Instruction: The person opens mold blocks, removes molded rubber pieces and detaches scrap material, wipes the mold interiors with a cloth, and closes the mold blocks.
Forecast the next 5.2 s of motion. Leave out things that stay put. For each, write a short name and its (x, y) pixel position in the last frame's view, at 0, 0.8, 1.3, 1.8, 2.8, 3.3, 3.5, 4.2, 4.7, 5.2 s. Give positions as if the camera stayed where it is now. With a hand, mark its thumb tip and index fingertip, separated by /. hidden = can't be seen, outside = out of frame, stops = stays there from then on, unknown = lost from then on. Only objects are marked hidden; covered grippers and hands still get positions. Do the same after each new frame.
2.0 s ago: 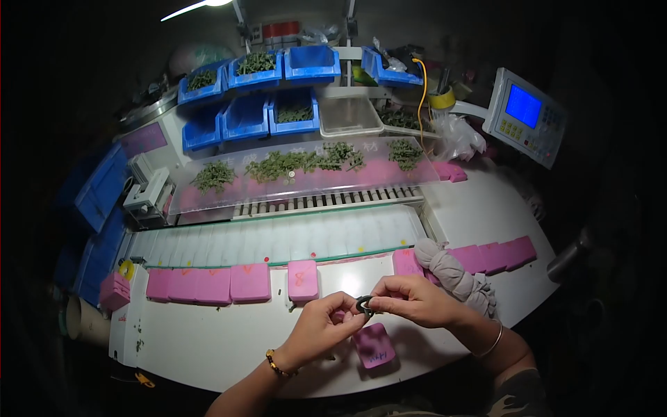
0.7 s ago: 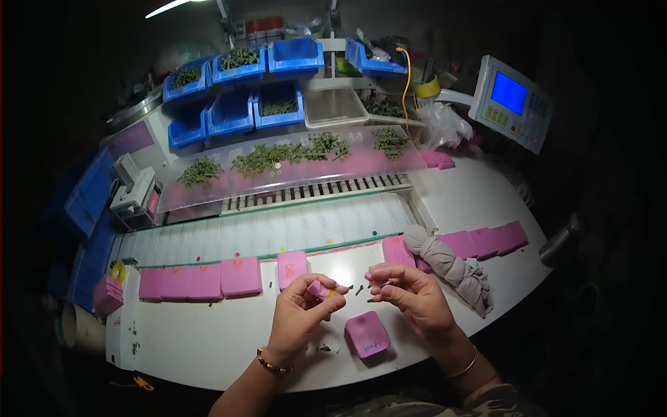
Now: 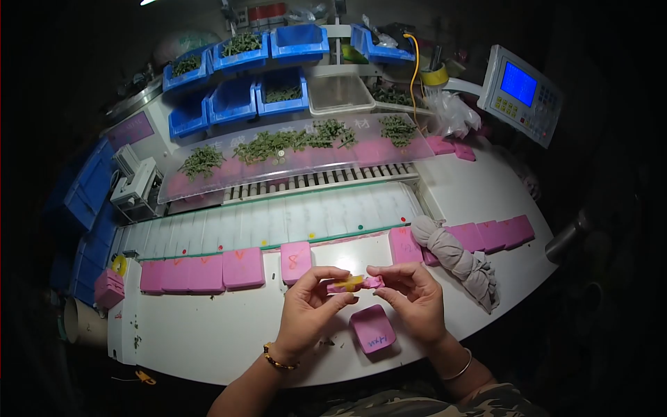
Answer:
pink mold block with blue writing: (372, 329) (372, 329) (372, 329) (372, 329) (372, 329) (372, 329) (372, 329) (365, 306) (368, 308) (373, 309)
pink and yellow mold insert: (345, 285) (353, 294) (372, 300) (421, 229) (435, 238) (424, 237) (433, 241) (378, 325) (396, 326) (385, 320)
left hand: (350, 296)/(349, 277) (362, 309)/(355, 295) (367, 311)/(370, 295) (356, 299)/(339, 267) (346, 290)/(333, 264) (353, 326)/(344, 295) (365, 351)/(361, 312) (359, 329)/(349, 313) (382, 333)/(362, 311) (376, 336)/(374, 314)
right hand: (378, 291)/(380, 270) (359, 309)/(363, 277) (367, 319)/(359, 284) (417, 238)/(419, 217) (430, 248)/(437, 228) (421, 248)/(425, 229) (431, 250)/(439, 227) (375, 346)/(382, 303) (388, 347)/(400, 305) (371, 330)/(386, 298)

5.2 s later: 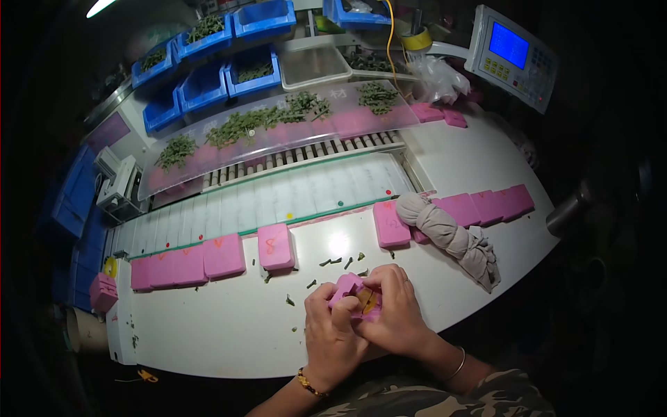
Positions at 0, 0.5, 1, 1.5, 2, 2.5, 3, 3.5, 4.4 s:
pink mold block with blue writing: (353, 295) (359, 299) (337, 288) (341, 284) (189, 215) (141, 220) stops
pink mold block marked 8: (275, 247) (275, 247) (275, 247) (275, 247) (275, 247) (275, 247) (284, 259) (348, 307) (352, 306)
left hand: (363, 322)/(356, 299) (360, 330)/(362, 312) (333, 299)/(321, 283) (330, 295)/(304, 269) (223, 222)/(206, 213) (241, 216)/(221, 201) (300, 281)/(280, 241) (346, 323)/(340, 287) (338, 299)/(337, 281)
right hand: (356, 315)/(370, 281) (355, 326)/(360, 272) (355, 300)/(358, 275) (356, 284)/(367, 259) (355, 313)/(347, 287) (375, 318)/(371, 304) (371, 318)/(366, 302) (371, 316)/(358, 301) (383, 345)/(375, 340)

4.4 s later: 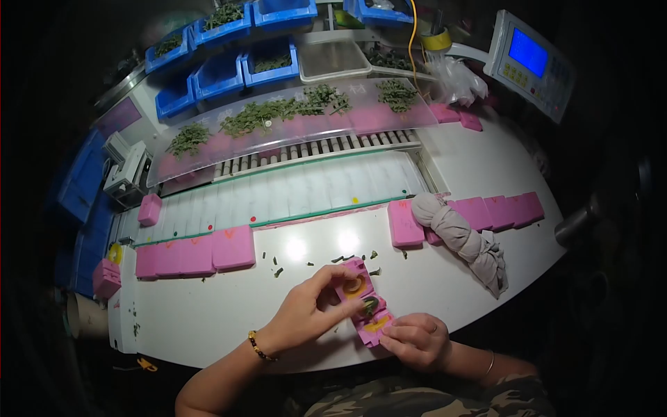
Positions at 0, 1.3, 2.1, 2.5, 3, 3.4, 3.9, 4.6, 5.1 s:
pink mold block marked 8: (364, 304) (369, 304) (369, 301) (370, 309) (375, 307) (383, 324) (380, 329) stops
gray bundled cloth: (461, 237) (461, 237) (442, 231) (415, 271) (449, 258) (461, 241) stops
pink and yellow mold insert: (372, 305) (375, 236) (378, 243) (378, 243) (378, 243) (374, 250) (365, 279) (352, 279) (339, 280)
dark green rubber ring: (369, 306) (375, 235) (379, 241) (379, 241) (379, 241) (381, 248) (372, 276) (361, 277) (348, 273)
left hand: (350, 297)/(350, 278) (373, 338)/(360, 266) (373, 338)/(360, 259) (373, 336)/(358, 259) (375, 335)/(372, 285) (371, 357)/(383, 349) (355, 285)/(358, 264) (351, 287)/(353, 272) (346, 285)/(337, 282)
right hand: (391, 345)/(385, 340) (375, 254)/(374, 216) (440, 248)/(421, 218) (394, 299)/(367, 281) (440, 273)/(416, 253) (390, 254)/(372, 235) (364, 291)/(366, 264) (394, 263)/(378, 267) (364, 302)/(366, 264)

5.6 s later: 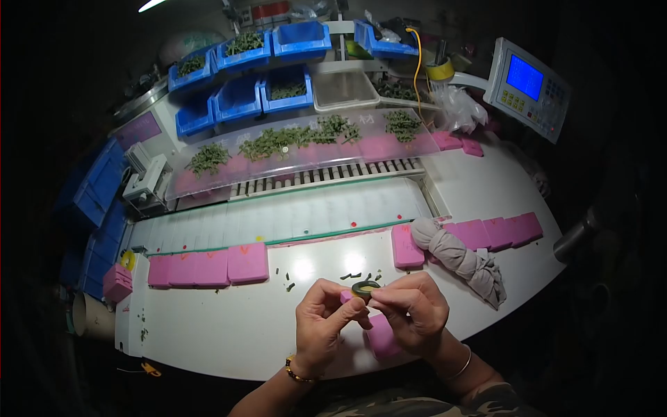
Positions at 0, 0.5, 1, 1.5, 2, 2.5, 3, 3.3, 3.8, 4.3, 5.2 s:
pink and yellow mold insert: (354, 295) (353, 315) (333, 322) (314, 319) (314, 302) (314, 288) (314, 276) (324, 266) (344, 276) (362, 285) (374, 304)
small pink insert piece: hidden hidden hidden hidden hidden hidden (428, 137) (415, 199) (382, 270) hidden hidden
dark green rubber ring: (366, 289) (392, 279) (353, 309) (335, 306) (351, 290) (360, 283) hidden hidden hidden hidden hidden
left hand: (355, 299)/(350, 296) (338, 295)/(360, 295) (355, 322)/(363, 326) (348, 320)/(352, 320) (336, 292)/(345, 280) (356, 290)/(360, 279) (340, 274)/(337, 261) (332, 269)/(335, 253) (351, 291)/(347, 270) (365, 300)/(363, 279) (367, 306)/(365, 293)
right hand: (372, 303)/(376, 291) (398, 290)/(413, 284) (376, 341)/(363, 332) (354, 330)/(360, 328) (387, 274)/(385, 268) (366, 284)/(375, 285) (416, 117)/(413, 116) (415, 200)/(403, 190) (388, 280)/(380, 259) (379, 292)/(384, 278) (361, 315)/(362, 284)

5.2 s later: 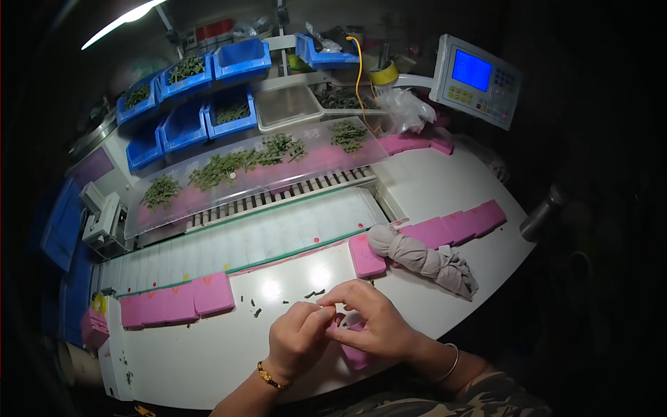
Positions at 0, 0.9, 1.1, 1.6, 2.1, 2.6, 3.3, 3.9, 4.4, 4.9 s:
pink mold block marked 8: (357, 350) (357, 350) (357, 350) (357, 350) (357, 350) (358, 336) (333, 321) (345, 327) (355, 332) (339, 323)
pink and yellow mold insert: (339, 321) (398, 247) (386, 234) (388, 233) (382, 245) (386, 299) (356, 339) (364, 335) hidden hidden
left hand: (335, 322)/(330, 310) (328, 309)/(318, 288) (327, 307)/(317, 287) (330, 309)/(322, 293) (346, 340)/(335, 309) (361, 362)/(347, 340) (331, 337)/(325, 321) (369, 352)/(351, 330) (364, 360)/(369, 343) (334, 338)/(321, 318)
right hand: (329, 333)/(325, 302) (397, 258)/(397, 227) (383, 245)/(381, 217) (386, 251)/(386, 230) (381, 257)/(391, 237) (381, 324)/(386, 280) (352, 354)/(363, 316) (347, 347)/(363, 314) (357, 352)/(365, 313) (354, 334)/(350, 308)

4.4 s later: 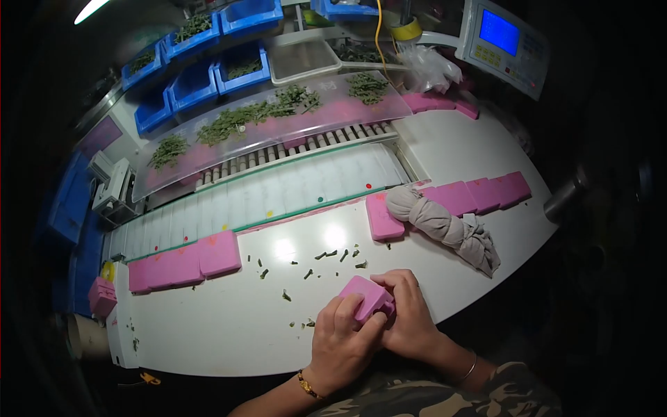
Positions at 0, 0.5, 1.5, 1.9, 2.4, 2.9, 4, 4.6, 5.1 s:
pink mold block marked 8: (366, 300) (349, 290) (187, 218) (190, 206) hidden hidden hidden hidden hidden
left hand: (373, 332)/(379, 314) (342, 307)/(329, 283) (196, 226)/(182, 219) (199, 217)/(190, 209) (221, 209)/(210, 193) (376, 205)/(380, 195) (396, 253)/(400, 241) (357, 258)/(364, 244) (393, 237)/(397, 225)
right hand: (366, 323)/(379, 280) (365, 303)/(362, 274) (428, 287)/(431, 279) (456, 285)/(454, 279) (461, 288)/(457, 278) (451, 302)/(456, 291) (448, 304)/(458, 296) (455, 301)/(460, 294) (452, 301)/(455, 293)

